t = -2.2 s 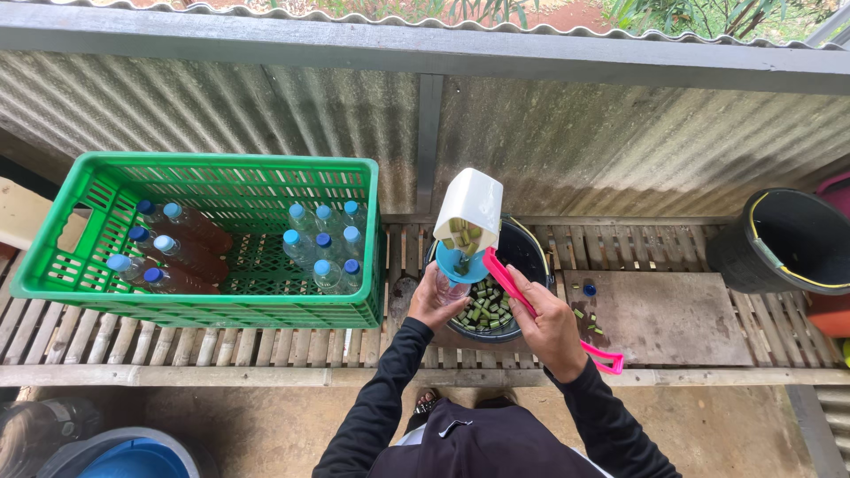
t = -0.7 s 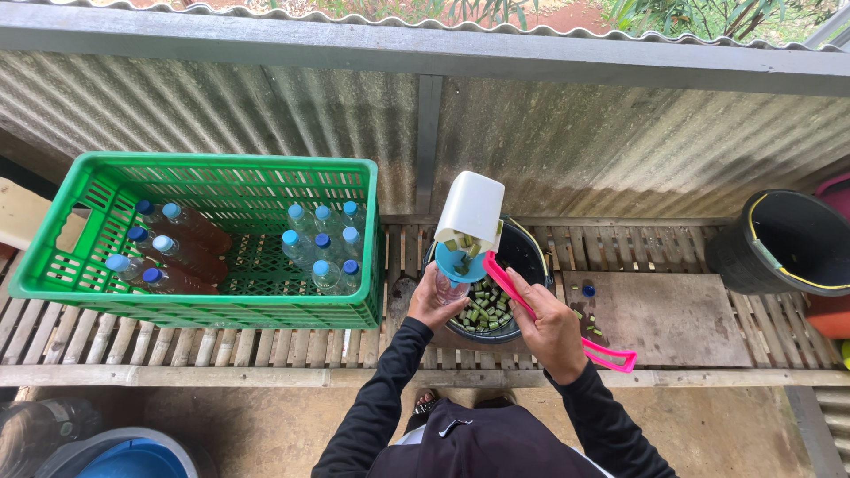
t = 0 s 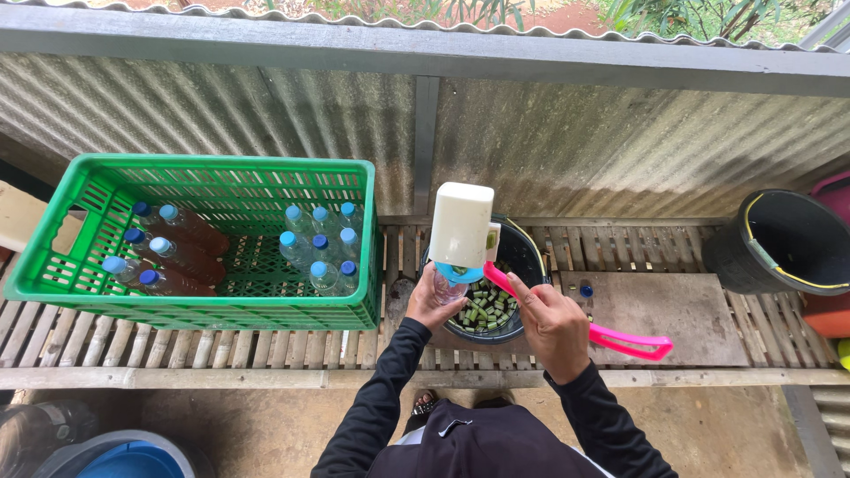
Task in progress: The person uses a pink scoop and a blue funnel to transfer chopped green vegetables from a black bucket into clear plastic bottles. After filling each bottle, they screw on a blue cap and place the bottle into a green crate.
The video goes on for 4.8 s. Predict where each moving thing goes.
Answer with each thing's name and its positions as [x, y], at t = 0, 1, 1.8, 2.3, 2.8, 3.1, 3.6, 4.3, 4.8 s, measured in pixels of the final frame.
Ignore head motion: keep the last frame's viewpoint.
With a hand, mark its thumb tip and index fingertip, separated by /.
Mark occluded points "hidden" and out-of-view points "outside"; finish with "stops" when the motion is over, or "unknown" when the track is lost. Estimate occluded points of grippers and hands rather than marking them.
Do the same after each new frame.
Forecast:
white scoop with pink handle: [464, 228] [501, 249] [490, 257] [490, 257] [490, 257] [490, 257] [484, 258] [479, 258] [472, 288]
blue funnel: [458, 272] [441, 269] [457, 269] [472, 260] [480, 300] [504, 254] [457, 264] [448, 270] [444, 269]
clear plastic bottle: [448, 288] [435, 300] [442, 301] [442, 290] [439, 288] [445, 287] [446, 294] [438, 301] [436, 301]
right hand: [517, 302]/[511, 272] [527, 297]/[529, 276] [477, 295]/[475, 281] [491, 289]/[491, 279] [499, 301]/[490, 310] [522, 272]/[516, 277] [492, 281]/[490, 260] [500, 295]/[501, 288] [482, 318]/[483, 318]

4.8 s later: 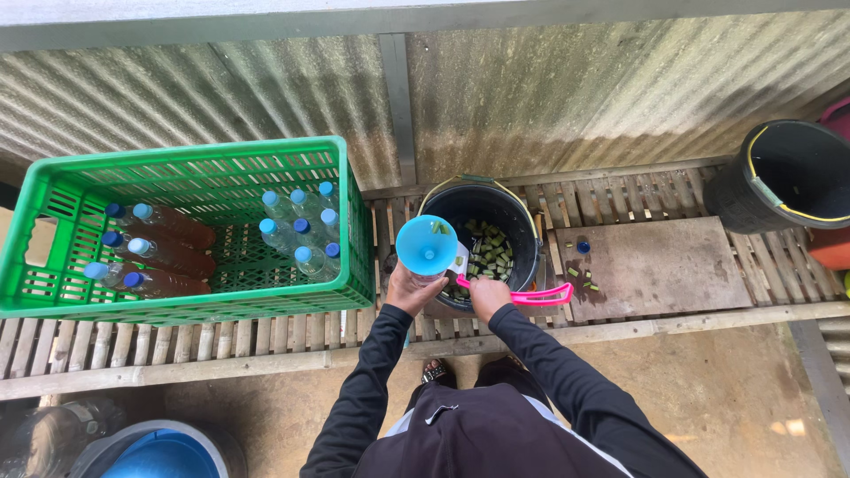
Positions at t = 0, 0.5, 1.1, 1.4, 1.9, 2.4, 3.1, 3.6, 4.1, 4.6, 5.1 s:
white scoop with pink handle: [460, 260] [469, 250] [484, 182] [454, 186] [442, 190] [437, 193] stops
blue funnel: [426, 244] [431, 243] [441, 236] [447, 236] stops
clear plastic bottle: [421, 279] [426, 276] [430, 269] stops
right hand: [475, 288]/[476, 288] [505, 286]/[502, 273] [536, 256]/[528, 235] [512, 263]/[506, 241] [495, 273]/[496, 245] stops

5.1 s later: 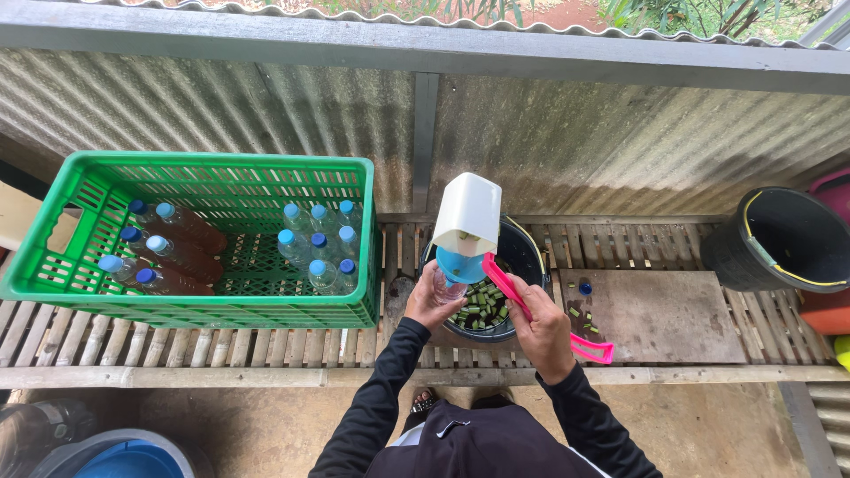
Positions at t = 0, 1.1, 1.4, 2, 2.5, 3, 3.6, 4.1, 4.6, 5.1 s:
white scoop with pink handle: [469, 216] [455, 247] [489, 211] [494, 273] [477, 291] [475, 298] [496, 267] [503, 204] [469, 213] [463, 216]
right hand: [508, 300]/[511, 273] [521, 298]/[515, 279] [519, 294]/[525, 267] [523, 314]/[521, 302] [494, 315]/[494, 314] [510, 317]/[502, 309] [528, 313]/[527, 299] [546, 284]/[541, 260] [515, 292]/[517, 266] [510, 296]/[512, 268]

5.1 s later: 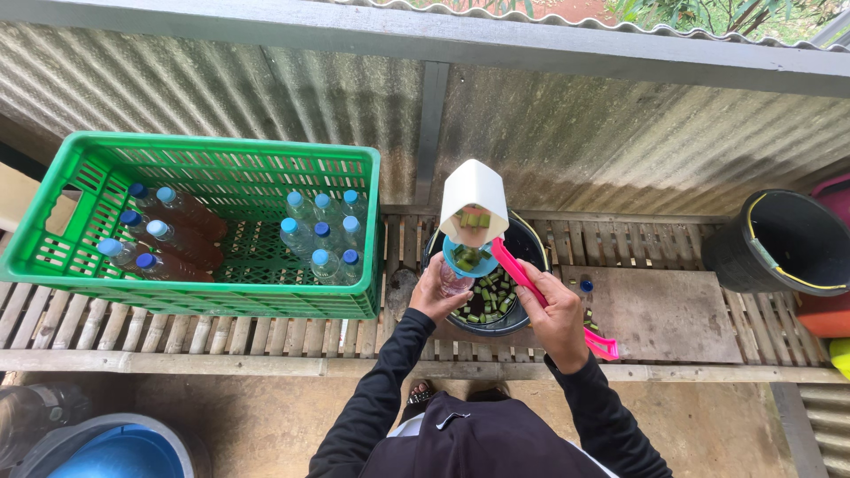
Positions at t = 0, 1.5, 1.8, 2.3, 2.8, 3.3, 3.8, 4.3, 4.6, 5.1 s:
white scoop with pink handle: [474, 206] [474, 201] [474, 200] [474, 199] [474, 199] [474, 200] [472, 199] [472, 213] [471, 230] [496, 213]
blue funnel: [469, 258] [468, 257] [468, 256] [468, 255] [467, 255] [466, 256] [465, 255] [464, 261] [463, 275] [459, 258]

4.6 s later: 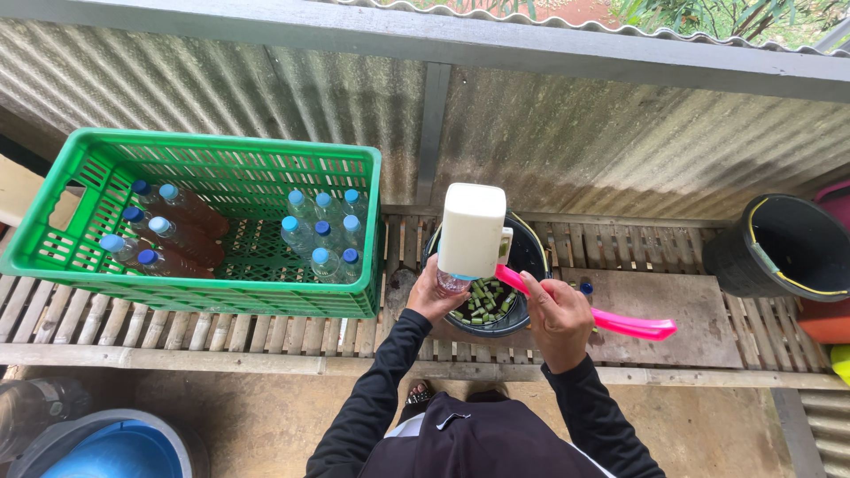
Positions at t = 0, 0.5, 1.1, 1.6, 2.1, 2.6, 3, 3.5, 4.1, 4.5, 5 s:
white scoop with pink handle: [473, 232] [498, 216] [485, 281] [469, 261] stops
blue funnel: [464, 276] [460, 260] [457, 257] [461, 255] [498, 236] [484, 284] [482, 290] [488, 305] [563, 290] [627, 311] [607, 307]
clear plastic bottle: [452, 283] [450, 281] [446, 288] [442, 289] [449, 279] [440, 283] [441, 288] [444, 285] [527, 277] [573, 284] [566, 290]
left hand: [467, 296]/[448, 253] [466, 296]/[447, 253] [464, 298]/[443, 261] [461, 297]/[439, 259] [466, 299]/[444, 256] [457, 301]/[436, 260] [458, 305]/[436, 263] [459, 304]/[436, 263] [542, 298]/[523, 252] [584, 302]/[567, 259] [578, 308]/[557, 266]
right hand: [528, 292]/[523, 272] [527, 286]/[532, 265] [514, 298]/[510, 286] [486, 280]/[483, 268] [514, 264]/[513, 255] [500, 290]/[493, 293] [498, 292]/[491, 298] [505, 310]/[500, 321] [581, 310]/[571, 314] [635, 317]/[623, 326] [617, 310]/[609, 312]

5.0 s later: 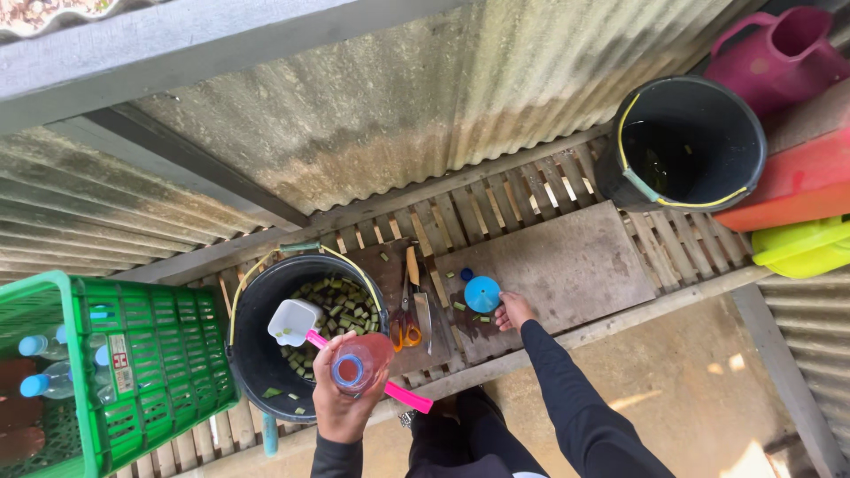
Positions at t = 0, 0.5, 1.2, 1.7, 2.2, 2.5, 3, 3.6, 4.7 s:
clear plastic bottle: [361, 361] [361, 357] [369, 333] [373, 339] [376, 335] [374, 334] [372, 335] [313, 380] outside
dark blue bottle cap: [466, 275] [444, 284] [384, 310] [364, 341] [363, 346] [363, 337] [363, 339] [279, 422] outside
left hand: [385, 375]/[338, 339] [386, 369]/[341, 331] [394, 349]/[349, 309] [398, 350]/[359, 310] [400, 347]/[361, 310] [397, 348]/[355, 310] [396, 344]/[355, 311] [354, 384]/[280, 355] outside
right hand: [498, 288]/[492, 293] [455, 268]/[460, 264] [398, 304]/[385, 296] [377, 351]/[355, 330] [374, 366]/[363, 341] [367, 359]/[359, 323] [373, 355]/[365, 332] [286, 441]/[260, 417] outside

